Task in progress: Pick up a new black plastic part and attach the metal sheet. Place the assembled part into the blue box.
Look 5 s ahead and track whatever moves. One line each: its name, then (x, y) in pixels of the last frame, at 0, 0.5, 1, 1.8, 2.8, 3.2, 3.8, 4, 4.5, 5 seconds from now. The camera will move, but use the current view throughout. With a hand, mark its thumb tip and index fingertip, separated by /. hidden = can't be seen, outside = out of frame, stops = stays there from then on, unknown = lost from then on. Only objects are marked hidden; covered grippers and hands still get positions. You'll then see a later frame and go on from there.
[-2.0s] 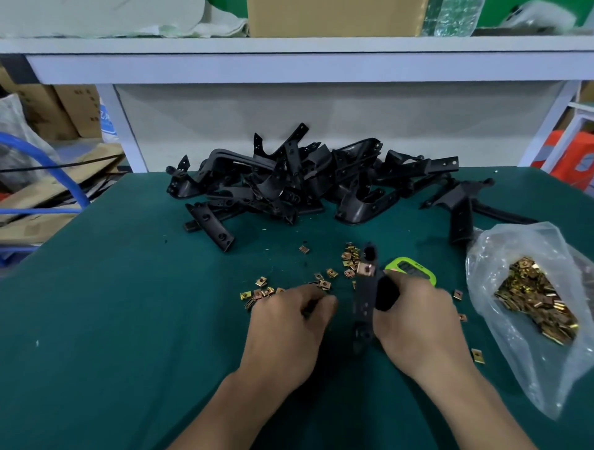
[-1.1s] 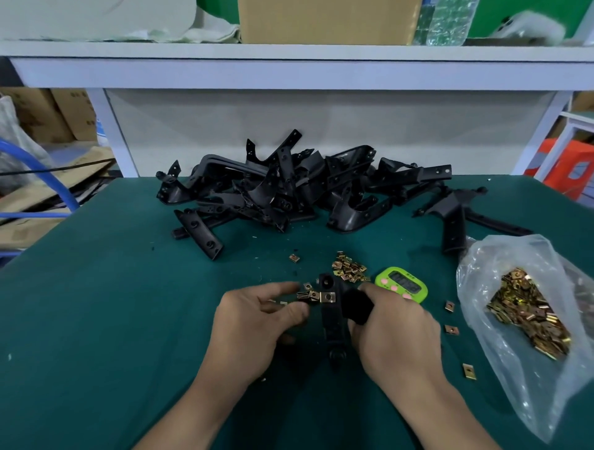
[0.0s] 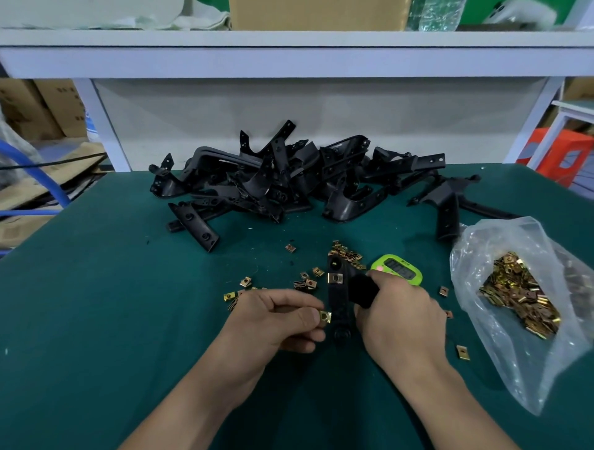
black plastic bracket: (345, 295) (341, 296) (348, 293) (341, 296) (343, 284) (465, 333) hidden hidden hidden hidden
brass metal clip: (325, 316) (331, 318) (327, 313) (340, 316) hidden hidden hidden hidden hidden hidden
left hand: (323, 317)/(325, 311) (323, 316)/(324, 314) (324, 315)/(322, 311) (330, 317)/(327, 290) (330, 299)/(332, 280) (415, 301)/(410, 324) unknown
right hand: (356, 304)/(359, 285) (361, 302)/(361, 292) (361, 305)/(362, 294) (378, 303)/(365, 293) (360, 325)/(356, 282) (509, 417)/(507, 351) unknown

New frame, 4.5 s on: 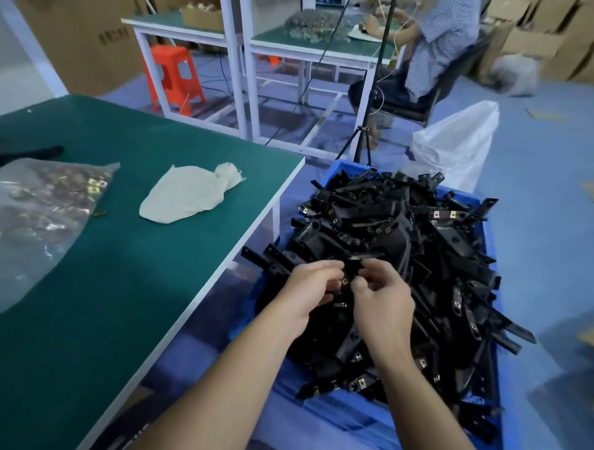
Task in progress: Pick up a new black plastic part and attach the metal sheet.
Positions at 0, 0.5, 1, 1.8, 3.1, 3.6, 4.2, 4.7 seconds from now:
left hand: (338, 273)/(347, 266) (95, 203)/(136, 189) outside outside outside outside outside outside
right hand: (360, 281)/(358, 264) (115, 224)/(80, 212) outside outside outside outside outside outside

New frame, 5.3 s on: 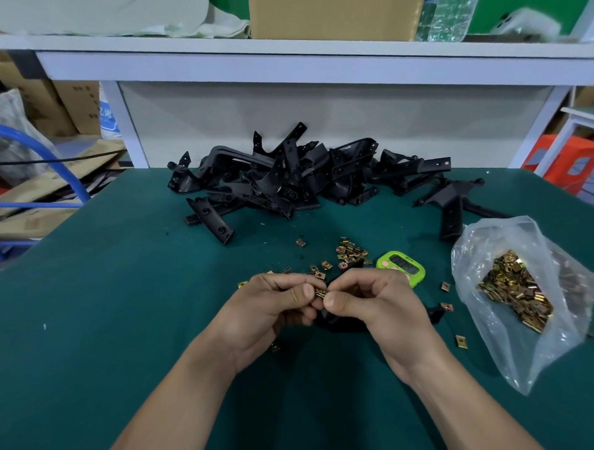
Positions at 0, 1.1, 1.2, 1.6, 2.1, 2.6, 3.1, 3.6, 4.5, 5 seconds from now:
brass metal clip: (320, 293) (323, 290) (324, 291) (326, 296) (328, 294) (324, 294) (331, 307) (334, 315) (334, 298) hidden
left hand: (316, 290)/(326, 292) (315, 294)/(322, 277) (316, 295)/(322, 278) (319, 298)/(329, 292) (318, 297)/(331, 294) (316, 294)/(322, 286) (330, 312)/(334, 309) (339, 319)/(337, 317) (330, 299)/(336, 299) (338, 307)/(339, 303)
right hand: (322, 301)/(324, 301) (326, 301)/(326, 290) (328, 298)/(326, 291) (328, 301)/(328, 303) (328, 301)/(329, 305) (324, 301)/(328, 307) (331, 318)/(333, 309) (336, 325)/(336, 313) (334, 303)/(341, 303) (326, 307)/(341, 321)

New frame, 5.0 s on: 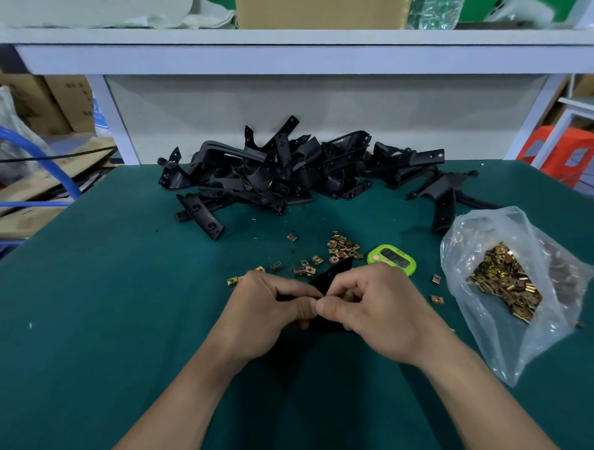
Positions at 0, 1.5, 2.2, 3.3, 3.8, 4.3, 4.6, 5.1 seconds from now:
black plastic bracket: (330, 289) (349, 258) (340, 286) (332, 301) (334, 301) (332, 306) (330, 311) (313, 291)
brass metal clip: hidden (292, 267) (310, 285) (314, 287) (311, 285) (306, 279) (303, 276) (298, 270)
left hand: (325, 302)/(326, 298) (285, 272)/(291, 267) (304, 281)/(311, 286) (312, 283)/(316, 290) (307, 282)/(313, 291) (309, 287)/(314, 299) (316, 282)/(320, 299) (292, 264)/(310, 275)
right hand: (313, 302)/(328, 315) (358, 281)/(362, 287) (357, 309)/(357, 280) (369, 308)/(353, 295) (371, 306)/(355, 291) (361, 317)/(349, 293) (345, 322)/(339, 291) (320, 303)/(313, 264)

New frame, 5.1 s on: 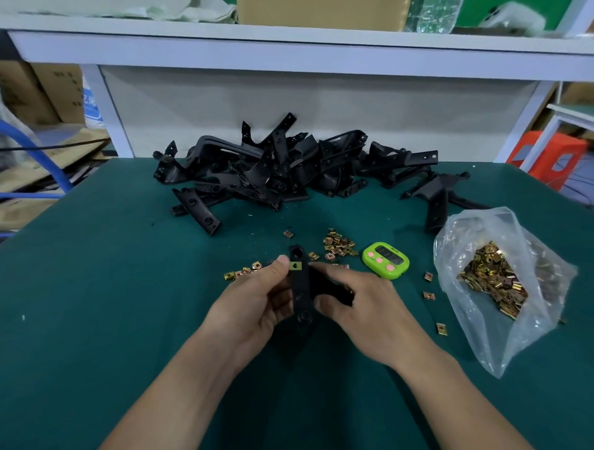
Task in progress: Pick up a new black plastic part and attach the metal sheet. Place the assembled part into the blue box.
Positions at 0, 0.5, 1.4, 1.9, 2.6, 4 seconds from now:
black plastic bracket: (310, 286) (310, 280) (309, 283) (322, 273) (323, 271) (321, 265)
brass metal clip: (295, 265) (296, 260) (295, 260) (310, 254) (311, 252) (306, 248)
brass metal clip: hidden (257, 274) (283, 285) (298, 291) (299, 288) (299, 277)
left hand: (290, 259)/(308, 270) (261, 280)/(259, 286) (277, 307)/(279, 301) (290, 293)/(299, 286) (292, 272)/(301, 294) (311, 287)/(307, 265)
right hand: (316, 297)/(310, 259) (315, 296)/(317, 274) (312, 295)/(315, 276) (327, 287)/(329, 264) (328, 285)/(330, 265) (325, 280)/(336, 271)

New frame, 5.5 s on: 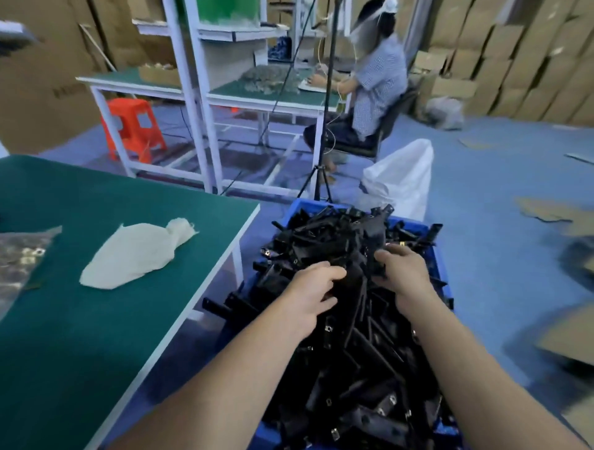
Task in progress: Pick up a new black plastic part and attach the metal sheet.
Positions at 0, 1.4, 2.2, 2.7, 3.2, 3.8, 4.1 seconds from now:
left hand: (346, 270)/(332, 263) outside outside outside outside outside outside
right hand: (373, 253)/(379, 249) outside outside outside outside outside outside

